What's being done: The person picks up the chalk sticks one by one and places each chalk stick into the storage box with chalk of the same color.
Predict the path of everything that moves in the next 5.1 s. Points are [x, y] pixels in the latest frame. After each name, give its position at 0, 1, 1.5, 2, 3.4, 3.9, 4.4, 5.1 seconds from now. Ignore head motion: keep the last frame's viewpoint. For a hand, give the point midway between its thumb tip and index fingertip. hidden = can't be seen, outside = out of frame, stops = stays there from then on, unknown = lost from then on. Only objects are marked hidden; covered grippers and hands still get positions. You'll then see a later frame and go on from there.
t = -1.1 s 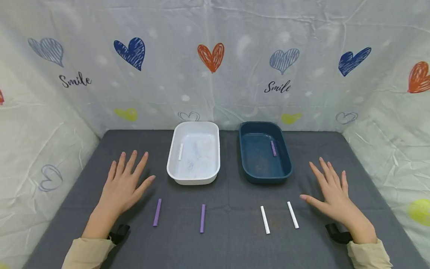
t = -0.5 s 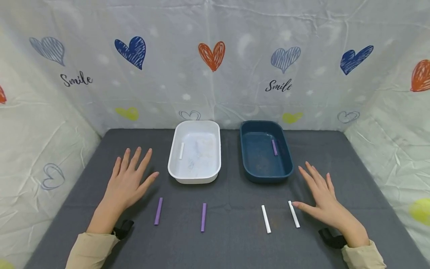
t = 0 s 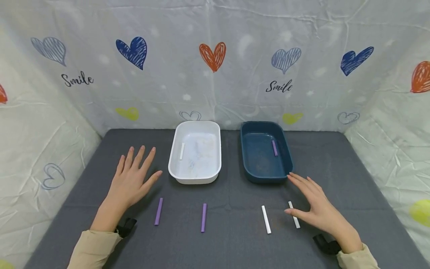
white chalk stick: [266, 220] [266, 220] [266, 220] [266, 219] [249, 196] [240, 183] [227, 173] [209, 159]
right hand: [272, 191] [253, 210] [249, 216] [249, 216] [235, 193] [226, 180] [213, 171] [196, 158]

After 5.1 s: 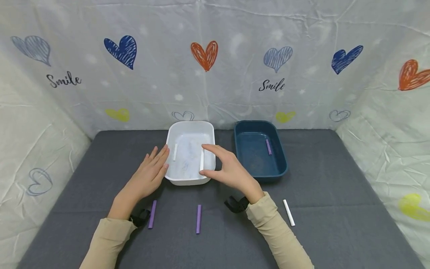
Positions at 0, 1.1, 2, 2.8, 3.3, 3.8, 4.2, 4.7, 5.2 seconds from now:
white chalk stick: [202, 159] [192, 145] [192, 146] [193, 152] [195, 151] [198, 151] stops
right hand: [190, 158] [179, 144] [178, 146] [179, 152] [176, 148] [175, 146] [177, 137] [191, 142] [231, 152]

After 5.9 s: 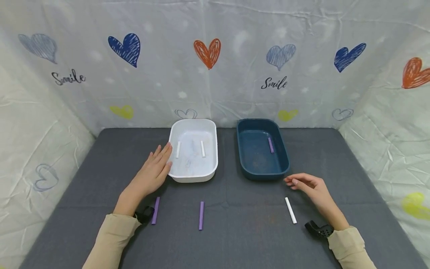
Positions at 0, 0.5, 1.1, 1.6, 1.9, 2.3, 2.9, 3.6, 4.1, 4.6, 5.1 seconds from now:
white chalk stick: [290, 210] [290, 210] [290, 210] [290, 209] [290, 210] [290, 208] [289, 206] [289, 204] [286, 199] [275, 188] [262, 177]
right hand: [275, 178] [273, 191] [273, 204] [273, 204] [274, 205] [273, 205] [274, 203] [274, 200] [271, 196] [261, 186] [248, 176]

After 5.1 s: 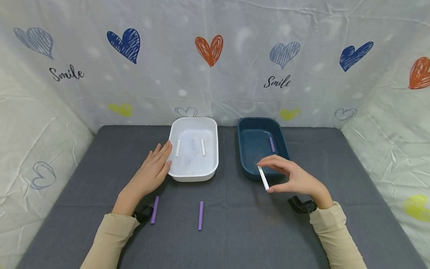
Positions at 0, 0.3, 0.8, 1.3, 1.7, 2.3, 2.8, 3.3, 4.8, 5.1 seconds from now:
white chalk stick: [263, 178] [252, 170] [233, 157] [213, 149] [200, 141] [194, 134] [191, 136] [190, 145] [191, 149] [191, 149]
right hand: [249, 176] [240, 168] [220, 157] [201, 147] [188, 140] [183, 133] [178, 135] [177, 144] [175, 145] [175, 142]

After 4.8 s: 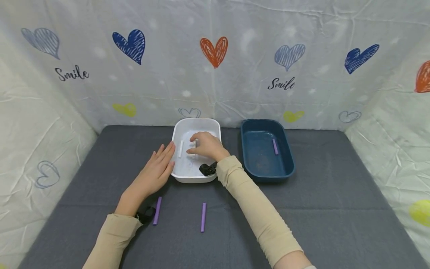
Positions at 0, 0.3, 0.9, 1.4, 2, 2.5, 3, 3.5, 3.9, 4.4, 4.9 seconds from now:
right hand: [178, 146] [178, 142] [182, 127] [193, 129] [217, 140] [243, 149] [267, 160] [268, 169] stops

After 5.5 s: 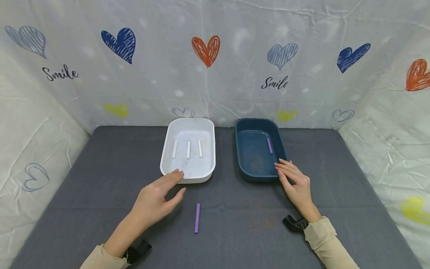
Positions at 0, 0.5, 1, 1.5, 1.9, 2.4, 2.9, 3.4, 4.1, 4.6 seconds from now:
purple chalk stick: [198, 217] [198, 217] [198, 217] [198, 218] [197, 220] [197, 219] [199, 218] [203, 216] [209, 214] [213, 209]
left hand: [173, 181] [186, 198] [192, 211] [191, 214] stops

